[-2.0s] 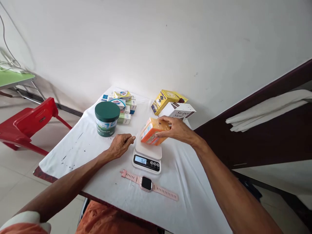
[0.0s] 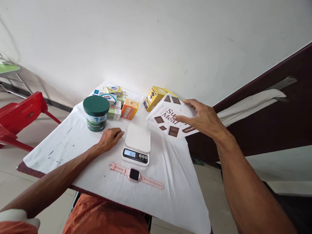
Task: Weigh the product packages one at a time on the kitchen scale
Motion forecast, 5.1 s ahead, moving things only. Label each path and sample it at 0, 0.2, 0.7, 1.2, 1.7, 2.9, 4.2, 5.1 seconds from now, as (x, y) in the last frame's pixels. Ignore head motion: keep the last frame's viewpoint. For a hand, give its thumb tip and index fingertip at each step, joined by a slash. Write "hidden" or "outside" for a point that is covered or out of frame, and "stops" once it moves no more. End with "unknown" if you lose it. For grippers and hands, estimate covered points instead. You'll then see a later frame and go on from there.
white Super Meal box: (173, 117) (153, 122) (140, 126) (144, 128) (149, 124) (126, 84) stops
yellow WATER box: (155, 98) (155, 98) (155, 98) (155, 98) (155, 98) (155, 98) (158, 102) (145, 127)
left hand: (123, 132)/(120, 138) (119, 128)/(121, 134) (119, 128)/(120, 131) (116, 127)/(120, 129) (116, 127)/(120, 129) (120, 128)/(122, 131) stops
right hand: (173, 117)/(179, 103) (154, 123)/(157, 106) (141, 128)/(144, 110) (159, 119)/(163, 99) (154, 126)/(160, 113) (127, 87)/(134, 80) (158, 107)/(163, 92) (147, 138)/(142, 110)

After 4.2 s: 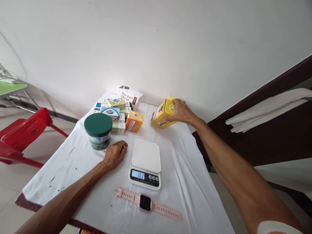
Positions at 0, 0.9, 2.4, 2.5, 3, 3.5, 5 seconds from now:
yellow WATER box: (164, 113) (153, 149) (165, 107) (157, 105) (144, 104) stops
flat yellow chocolate snack box: (176, 108) (176, 108) (176, 108) (176, 108) (176, 108) (170, 106) (156, 145)
right hand: (165, 119)/(169, 102) (157, 163)/(149, 128) (162, 111)/(175, 93) (154, 108)/(167, 93) (143, 106)/(150, 96) (167, 107)/(175, 97) (202, 148)/(184, 145)

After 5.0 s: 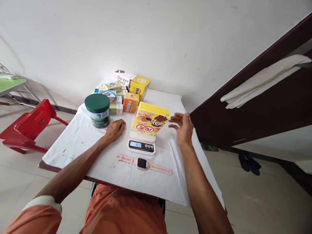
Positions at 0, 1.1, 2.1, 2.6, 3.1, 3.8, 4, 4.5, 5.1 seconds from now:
yellow WATER box: (139, 86) (139, 86) (139, 86) (139, 86) (139, 86) (145, 87) (156, 82) (155, 114) (150, 117)
flat yellow chocolate snack box: (151, 120) (151, 120) (177, 100) (177, 92) (173, 92) stops
right hand: (188, 113)/(174, 115) (168, 126)/(164, 130) (170, 111)/(173, 108) (172, 100)/(178, 99) (173, 100)/(185, 99) (140, 83)/(151, 78) (151, 81)/(163, 72) (152, 117)/(161, 102) (189, 116)/(178, 113)

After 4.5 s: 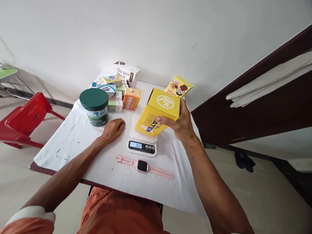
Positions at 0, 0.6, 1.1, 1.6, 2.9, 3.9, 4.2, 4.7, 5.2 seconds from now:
small orange package: (132, 99) (132, 99) (132, 99) (132, 99) (132, 99) (142, 99) (147, 120) (147, 123) (147, 123)
yellow WATER box: (158, 113) (153, 116) (153, 116) (151, 115) (173, 96) stops
right hand: (157, 118)/(167, 100) (198, 118)/(184, 114) (170, 126)/(169, 129) (153, 133)/(162, 108) (165, 103)/(178, 97) (140, 103)/(146, 91) (145, 126)/(149, 110) (157, 114)/(161, 97) (171, 111)/(175, 96)

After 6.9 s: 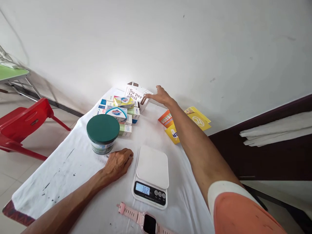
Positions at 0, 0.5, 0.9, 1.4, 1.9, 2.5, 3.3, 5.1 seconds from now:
white Super Meal box: (138, 96) (147, 94) (153, 116) (169, 170) (171, 171) (171, 171) (187, 168) (195, 136)

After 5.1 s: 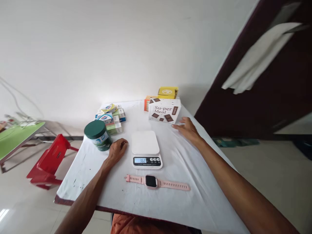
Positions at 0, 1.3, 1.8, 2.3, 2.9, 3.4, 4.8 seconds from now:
green lidded tub: (98, 135) (113, 126) (142, 129) (142, 130) (142, 129) (172, 117) (174, 119)
left hand: (126, 144)/(127, 145) (120, 132)/(107, 123) (151, 136)/(135, 119) (137, 137)/(128, 123) (149, 138)/(134, 117) (180, 126)/(165, 108) (112, 122)/(101, 115)

